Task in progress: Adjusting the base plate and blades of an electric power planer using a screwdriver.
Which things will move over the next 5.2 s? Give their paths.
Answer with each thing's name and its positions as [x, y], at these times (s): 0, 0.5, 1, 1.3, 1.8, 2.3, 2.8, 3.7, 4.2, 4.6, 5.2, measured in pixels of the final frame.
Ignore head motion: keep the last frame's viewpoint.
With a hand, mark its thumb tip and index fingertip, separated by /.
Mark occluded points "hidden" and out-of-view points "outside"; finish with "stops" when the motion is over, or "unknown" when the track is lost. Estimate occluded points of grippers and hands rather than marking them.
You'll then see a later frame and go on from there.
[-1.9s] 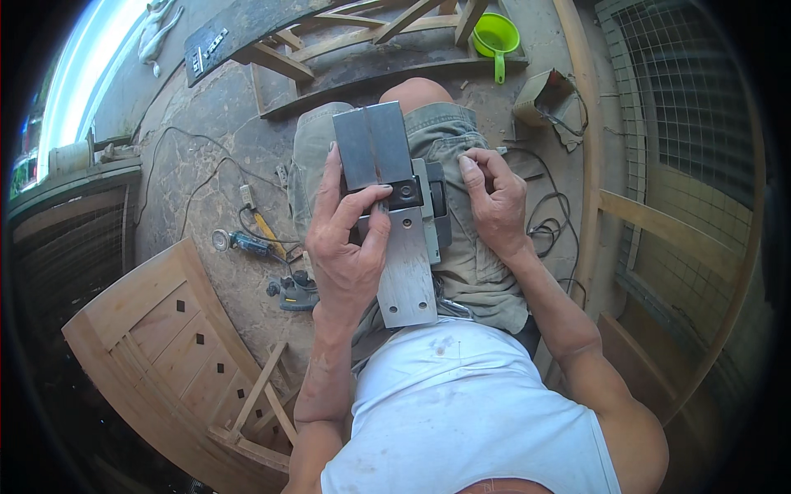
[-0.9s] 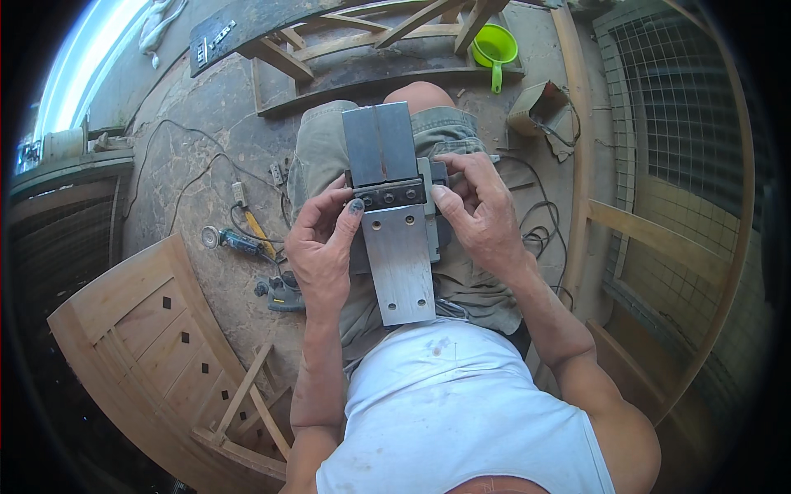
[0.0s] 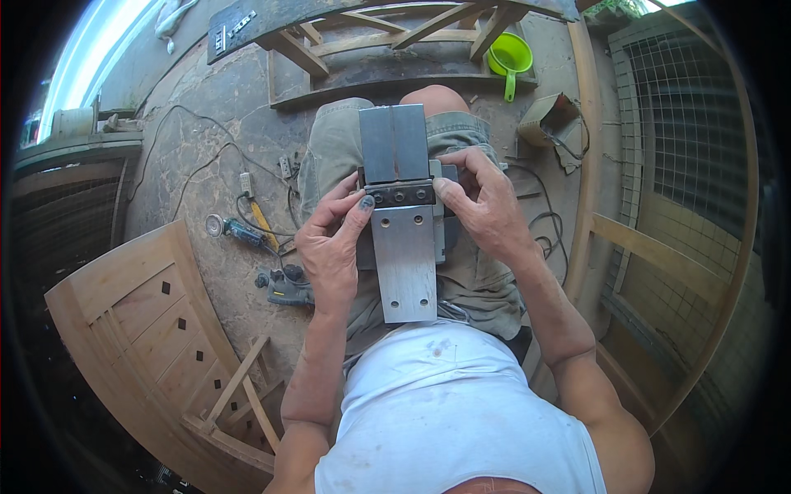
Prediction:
right hand: [440, 183]/[446, 169] [440, 183]/[446, 168] [442, 183]/[448, 172] [440, 182]/[447, 171] [444, 183]/[449, 172] [443, 182]/[447, 171] [445, 182]/[449, 170] [446, 181]/[450, 169] [445, 182]/[447, 168] [450, 188]/[451, 161] [446, 201]/[442, 190]

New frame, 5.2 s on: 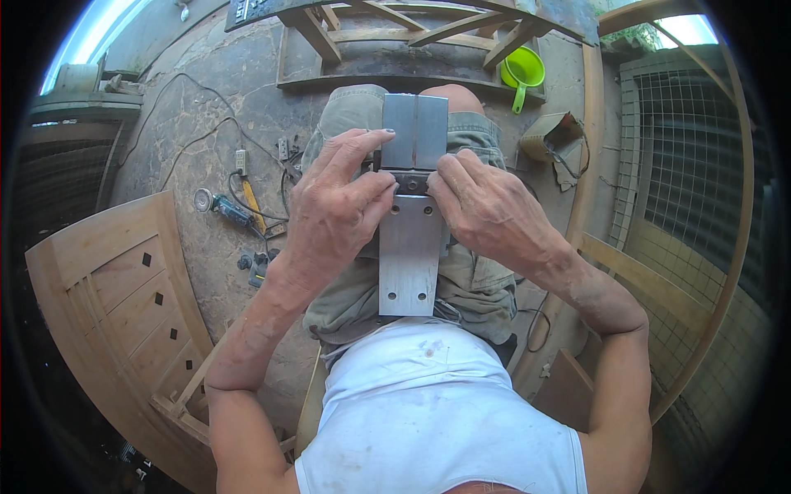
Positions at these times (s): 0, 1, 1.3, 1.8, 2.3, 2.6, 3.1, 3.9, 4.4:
electric power planer: [412, 204] [406, 204] [430, 209] [434, 203] [437, 200] [431, 199] [440, 194] [401, 203] [414, 202]
dark metal try square: hidden hidden hidden hidden hidden hidden [313, 197] [266, 175] [391, 145]
left hand: [384, 190]/[387, 179] [406, 272]/[363, 193] [368, 268]/[387, 158] [376, 263]/[389, 152] [392, 245]/[401, 159] [391, 233]/[392, 158] [274, 220]/[277, 223] [285, 190]/[277, 192] [330, 162]/[329, 144]
right hand: [454, 199]/[453, 188] [466, 187]/[467, 180] [476, 241]/[486, 234] [465, 260]/[468, 225] [462, 257]/[453, 229] [462, 246]/[462, 217] [504, 230]/[497, 212] [459, 248]/[453, 223] [441, 231]/[449, 209]

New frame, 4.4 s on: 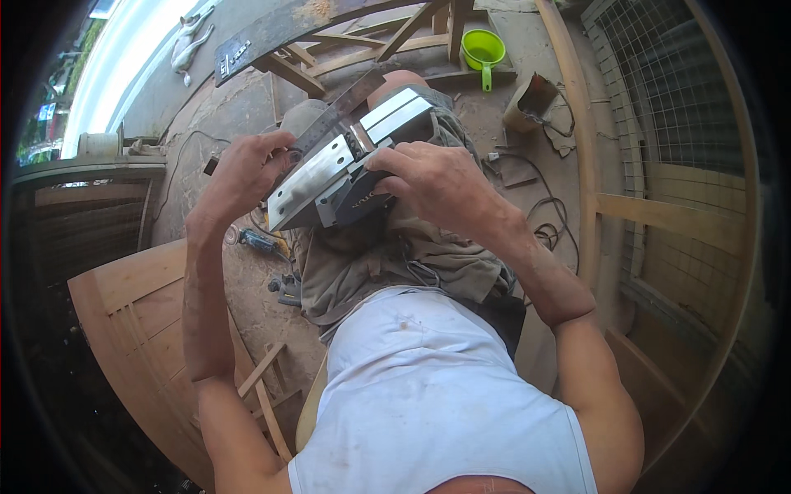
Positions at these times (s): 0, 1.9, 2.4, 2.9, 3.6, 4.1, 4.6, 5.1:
dark metal try square: [315, 126] [329, 138] [329, 151] [332, 153] stops
left hand: [289, 157]/[290, 146] [311, 151]/[314, 137] [307, 162]/[309, 151] [311, 168]/[315, 153] [310, 170]/[320, 154] stops

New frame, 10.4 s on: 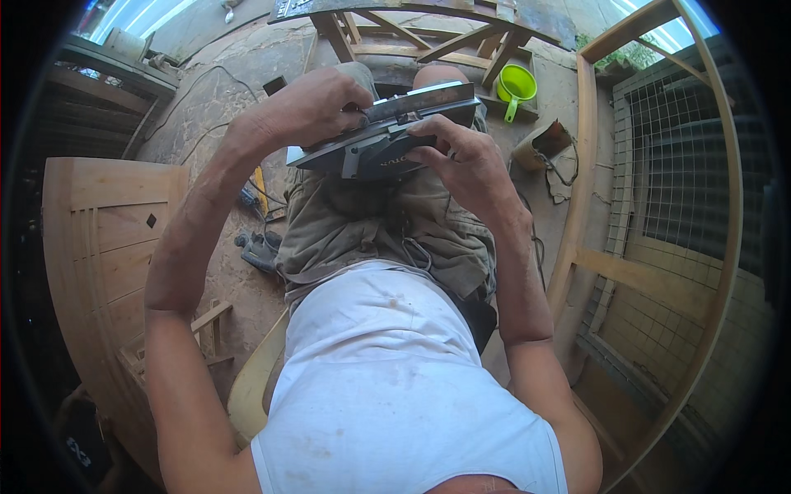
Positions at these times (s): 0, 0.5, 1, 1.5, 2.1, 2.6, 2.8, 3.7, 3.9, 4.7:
electric power planer: [379, 140] [378, 139] [378, 133] [378, 134] [386, 136] [393, 156] [392, 153] [384, 163] stops
dark metal try square: [389, 109] [389, 105] [372, 89] [372, 96] [246, 72] [287, 176] [286, 122] stops
left hand: [356, 118]/[364, 110] [353, 118]/[361, 111] [346, 106]/[352, 95] [346, 107]/[352, 98] [269, 101]/[271, 106] [307, 199]/[305, 203] [291, 141]/[293, 139] [342, 100]/[365, 126] [349, 134]/[354, 142] [365, 124]/[359, 131]
right hand: [416, 156]/[416, 133] [415, 156]/[416, 133] [413, 155]/[415, 131] [414, 156]/[414, 131] [426, 170]/[427, 133] [444, 175]/[472, 158] [443, 160]/[470, 156] [450, 147]/[443, 147] [448, 129]/[440, 130] [426, 134]/[439, 127]

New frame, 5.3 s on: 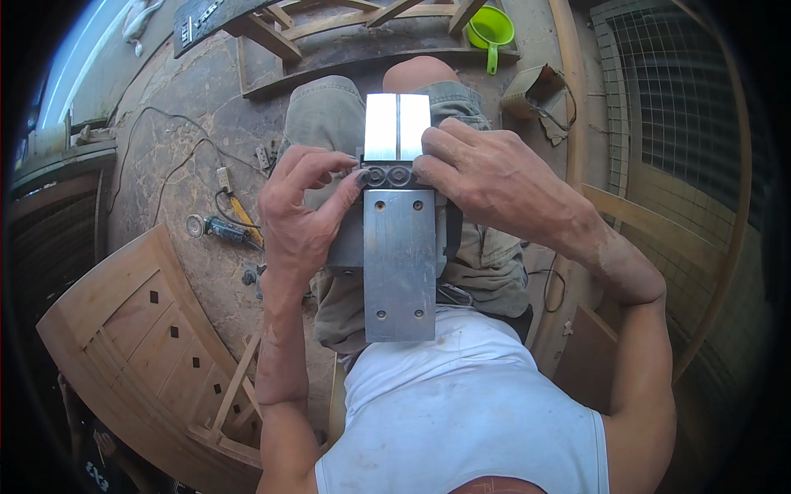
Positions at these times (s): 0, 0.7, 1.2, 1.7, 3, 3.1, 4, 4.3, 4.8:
electric power planer: [399, 216] [380, 220] [391, 209] [383, 212] [409, 205] [408, 206] [410, 210] stops
small metal T-handle socket wrench: hidden [445, 106] [445, 106] [445, 106] [476, 162] [463, 166] [417, 149] [411, 140] [378, 166]
left hand: [364, 176]/[353, 165] [339, 185]/[347, 172] [365, 200]/[365, 182] [352, 213]/[360, 189] [391, 180]/[399, 167] [391, 180]/[399, 165] [378, 173]/[387, 160] [371, 169]/[376, 145] [370, 176]/[376, 158]
right hand: [442, 181]/[440, 167] [414, 192]/[422, 185] [490, 163]/[492, 163] [496, 130]/[504, 132] [513, 165]/[492, 139] [499, 165]/[479, 140] [448, 169]/[450, 166] [423, 160]/[430, 148] [400, 162]/[394, 158]

